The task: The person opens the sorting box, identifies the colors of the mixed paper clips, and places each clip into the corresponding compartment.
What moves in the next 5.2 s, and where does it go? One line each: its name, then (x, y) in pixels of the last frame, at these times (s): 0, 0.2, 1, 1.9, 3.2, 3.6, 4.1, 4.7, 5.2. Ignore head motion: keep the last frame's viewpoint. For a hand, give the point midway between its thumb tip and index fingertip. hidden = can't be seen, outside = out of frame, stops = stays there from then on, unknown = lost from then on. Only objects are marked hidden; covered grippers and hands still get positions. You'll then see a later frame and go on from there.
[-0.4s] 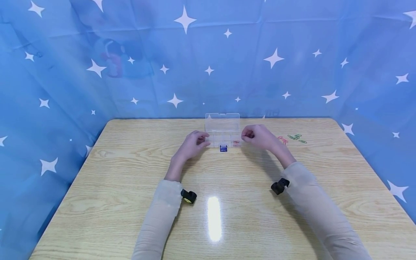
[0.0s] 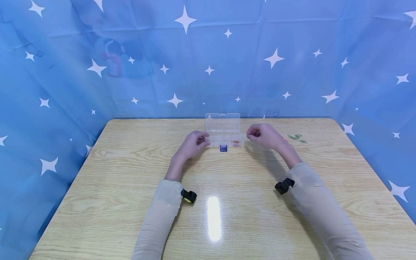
pink paper clip: hidden hidden hidden hidden (285, 142) (285, 141) (285, 140) (279, 136) (272, 133)
right hand: (253, 136) (255, 136) (268, 135) (284, 136) (291, 143) (292, 144) (292, 141) (285, 137) (277, 134)

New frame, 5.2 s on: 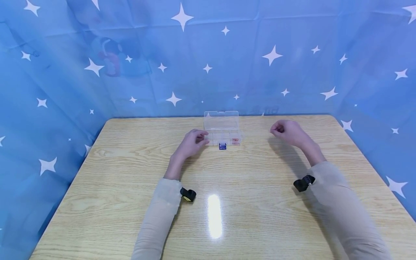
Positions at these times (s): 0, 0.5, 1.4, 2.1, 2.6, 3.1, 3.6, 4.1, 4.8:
pink paper clip: (270, 131) (259, 128) (242, 129) (230, 135) (228, 139) stops
right hand: (276, 132) (266, 129) (249, 130) (237, 135) (234, 136) (238, 135) (247, 133) (259, 131) (276, 130)

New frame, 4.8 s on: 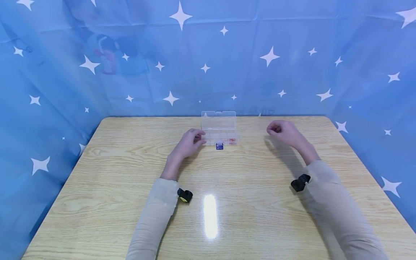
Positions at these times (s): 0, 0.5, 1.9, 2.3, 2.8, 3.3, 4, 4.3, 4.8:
pink paper clip: hidden hidden (281, 138) (277, 135) (266, 132) (256, 132) (242, 131) (235, 131) (226, 134)
right hand: (273, 131) (281, 133) (288, 138) (283, 135) (273, 132) (263, 132) (248, 131) (242, 132) (233, 135)

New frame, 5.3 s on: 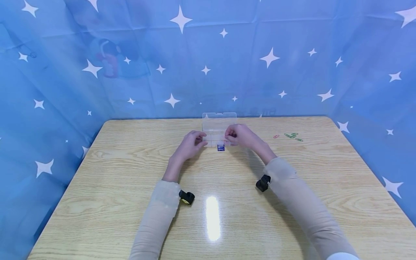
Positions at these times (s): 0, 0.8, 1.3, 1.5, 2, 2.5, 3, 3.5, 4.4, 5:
pink paper clip: (276, 136) (276, 136) (276, 136) (276, 136) (276, 136) (276, 136) (276, 136) (276, 137) (274, 137) (266, 133)
right hand: (231, 138) (240, 135) (250, 134) (254, 134) (265, 133) (275, 133) (281, 134) (283, 138) (281, 137) (272, 134)

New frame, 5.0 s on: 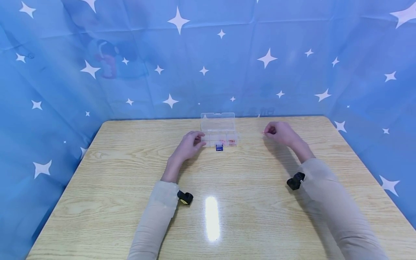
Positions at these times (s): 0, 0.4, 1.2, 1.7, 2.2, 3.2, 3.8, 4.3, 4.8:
pink paper clip: (264, 133) (256, 132) (240, 132) (231, 133) (224, 137) (223, 140) stops
right hand: (270, 134) (263, 133) (248, 133) (239, 134) (231, 136) (237, 134) (249, 132) (261, 131) (275, 132)

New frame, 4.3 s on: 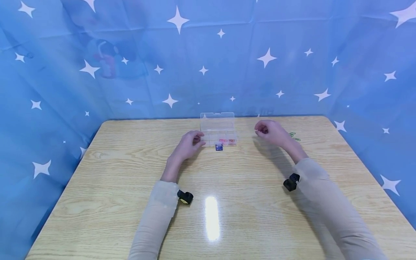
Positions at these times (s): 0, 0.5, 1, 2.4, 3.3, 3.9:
green paper clip: (297, 139) hidden hidden (296, 139) (292, 137) (281, 133)
right hand: (261, 131) (275, 131) (285, 133) (304, 139) (299, 139) (289, 134)

